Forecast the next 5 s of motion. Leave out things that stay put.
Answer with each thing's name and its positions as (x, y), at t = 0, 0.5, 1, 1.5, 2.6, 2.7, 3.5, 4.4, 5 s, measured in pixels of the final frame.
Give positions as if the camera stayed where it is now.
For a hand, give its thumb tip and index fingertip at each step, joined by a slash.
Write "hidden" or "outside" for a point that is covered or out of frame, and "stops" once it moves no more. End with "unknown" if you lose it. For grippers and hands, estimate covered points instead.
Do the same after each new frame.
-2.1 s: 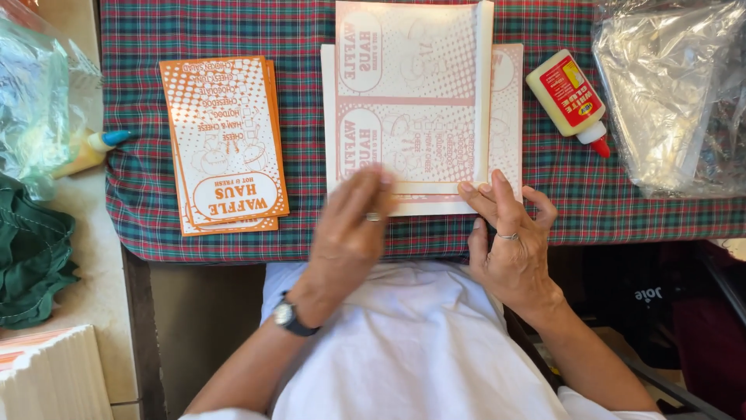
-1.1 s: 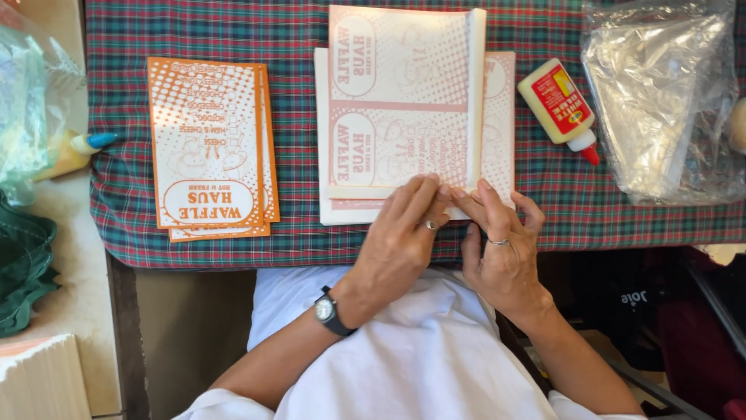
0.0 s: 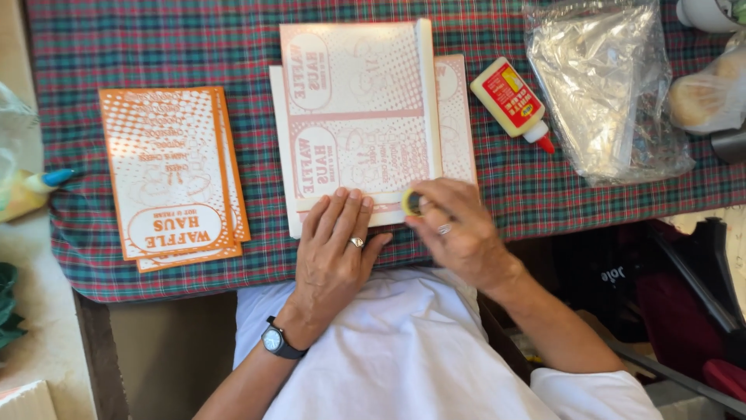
orange and white Waffle Haus paper wrapper: (359, 114) (360, 115) (358, 135) (348, 144) (367, 255) (367, 255) (347, 259) (356, 258) (356, 260)
small round yellow jar: (414, 203) (427, 209) (440, 184) (456, 86) (453, 109) stops
left hand: (393, 231)/(371, 199) (391, 229)/(371, 199) (419, 236)/(422, 218) (408, 227)/(420, 216) (382, 211)/(385, 191) (382, 212)/(385, 194) (342, 209)/(339, 200) (356, 223)/(356, 209) (354, 222)/(354, 208)
right hand: (402, 216)/(415, 208) (415, 220)/(419, 201) (423, 189)/(430, 173) (440, 93)/(459, 89) (413, 221)/(399, 206) (414, 221)/(400, 206) (423, 260)/(425, 259) (437, 249)/(435, 252) (435, 254)/(432, 245)

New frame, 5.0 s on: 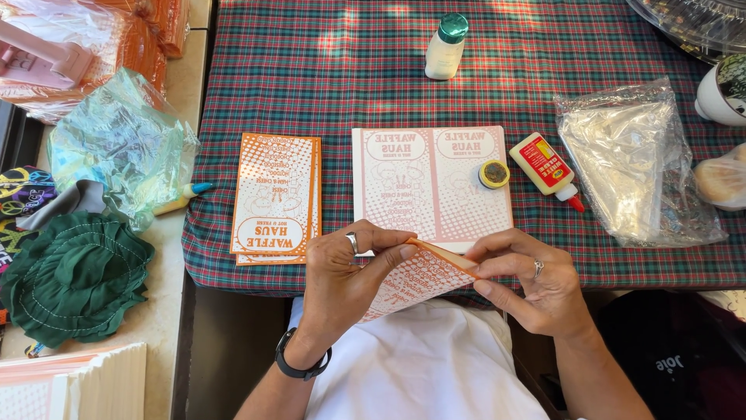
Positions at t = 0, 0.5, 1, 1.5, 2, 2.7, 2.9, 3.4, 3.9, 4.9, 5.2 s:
orange and white Waffle Haus paper wrapper: (408, 278) (433, 249) (432, 177) (428, 180) (426, 182) (430, 181) (431, 180) (432, 178) (430, 179) (431, 183) (433, 185)
small round yellow jar: (493, 175) (493, 175) (493, 175) (493, 175) (493, 175) (497, 169) (503, 165) (479, 227) (463, 223) (479, 229) (483, 228)
left hand: (412, 245)/(413, 234) (437, 223)/(435, 210) (400, 231)/(412, 230) (408, 240)/(410, 236) (409, 237)/(409, 236) (409, 234)/(413, 224) (409, 234)/(414, 224) (413, 237)/(415, 227) (407, 237)/(429, 230) (410, 239)/(411, 195) (413, 240)/(412, 200)
right hand: (474, 284)/(472, 275) (489, 255)/(503, 233) (460, 232)/(459, 237) (460, 234)/(451, 235) (458, 237)/(450, 237) (500, 184)/(507, 167) (501, 178)/(505, 162) (474, 238)/(471, 218) (451, 236)/(455, 215) (467, 244)/(471, 229) (467, 242)/(470, 222)

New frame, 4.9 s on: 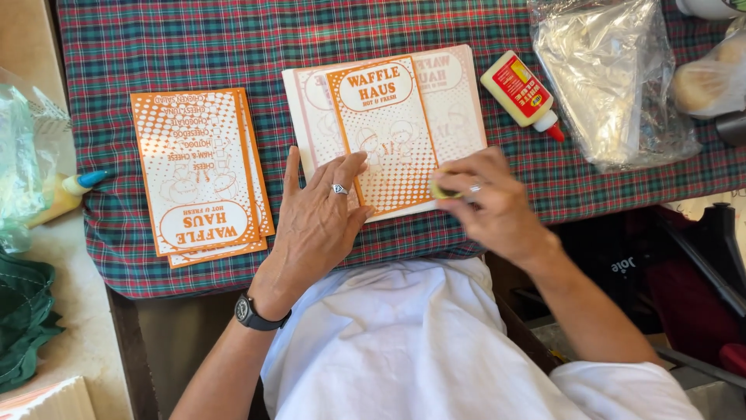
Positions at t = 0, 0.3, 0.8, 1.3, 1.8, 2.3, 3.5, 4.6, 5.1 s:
orange and white Waffle Haus paper wrapper: (384, 136) (385, 139) (385, 140) (382, 136) (384, 140) (388, 137) (395, 150) (208, 180) (208, 180)
small round yellow jar: (444, 187) (448, 187) (472, 178) (410, 197) (433, 174) (406, 118) (539, 152) (546, 158) (546, 158)
printed Waffle Haus paper sheet: (388, 136) (388, 136) (388, 136) (388, 136) (388, 136) (388, 136) (388, 136) (403, 166) (399, 149)
left hand: (369, 205)/(362, 155) (371, 206)/(365, 160) (371, 207)/(379, 192) (373, 203)/(380, 198) (376, 211)/(379, 203) (384, 240)/(380, 196) (372, 221)/(380, 216) (390, 243)/(355, 205) (361, 242)/(326, 189)
right hand: (432, 203)/(434, 185) (432, 203)/(434, 180) (456, 188)/(458, 167) (399, 210)/(396, 194) (420, 190)/(424, 168) (402, 136)/(398, 105) (518, 160)/(537, 140) (433, 222)/(437, 195) (421, 217)/(422, 175)

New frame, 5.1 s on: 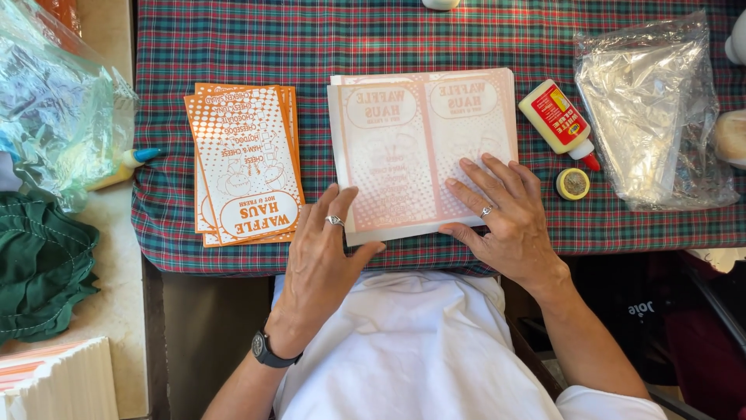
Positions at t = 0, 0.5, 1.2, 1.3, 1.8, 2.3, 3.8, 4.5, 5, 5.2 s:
left hand: (378, 242)/(352, 185) (372, 227)/(357, 205) (370, 226)/(357, 207) (371, 226)/(357, 211) (370, 227)/(355, 206) (371, 226)/(358, 206) (373, 229)/(357, 213) (374, 229)/(358, 189) (375, 229)/(359, 195) (375, 229)/(360, 204)
right hand: (439, 225)/(446, 184) (445, 223)/(455, 183) (441, 224)/(449, 187) (441, 224)/(450, 187) (492, 220)/(513, 184) (503, 216)/(516, 194) (405, 119)/(415, 87) (497, 192)/(522, 151) (508, 232)/(517, 165) (508, 227)/(515, 168)

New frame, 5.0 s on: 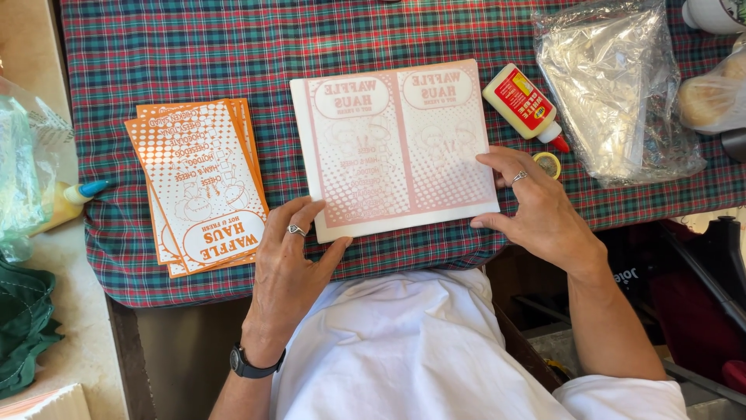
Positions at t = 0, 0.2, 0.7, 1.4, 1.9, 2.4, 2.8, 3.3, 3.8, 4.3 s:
left hand: (343, 235)/(322, 202) (344, 235)/(325, 211) (346, 233)/(332, 220) stops
right hand: (481, 222)/(482, 154) (480, 216)/(480, 156) (476, 213)/(480, 164) (476, 217)/(482, 164) (481, 215)/(484, 168) (406, 226)/(404, 212) (404, 219)/(405, 216) (403, 214)/(403, 212) (399, 218)/(401, 214) (396, 223)/(400, 214)

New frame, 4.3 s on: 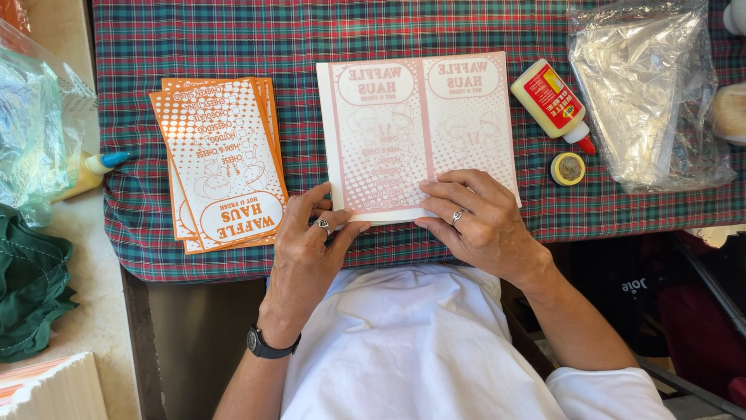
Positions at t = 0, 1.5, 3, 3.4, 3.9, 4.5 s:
left hand: (363, 220)/(348, 213) (358, 226)/(348, 216) (353, 206)/(344, 216) (351, 205)/(343, 210) (373, 223)/(377, 223) (399, 245)/(402, 204)
right hand: (416, 215)/(420, 206) (424, 204)/(423, 205) (430, 200)/(427, 198) (431, 201)/(428, 199) (432, 202)/(430, 200) (446, 202)/(453, 198)

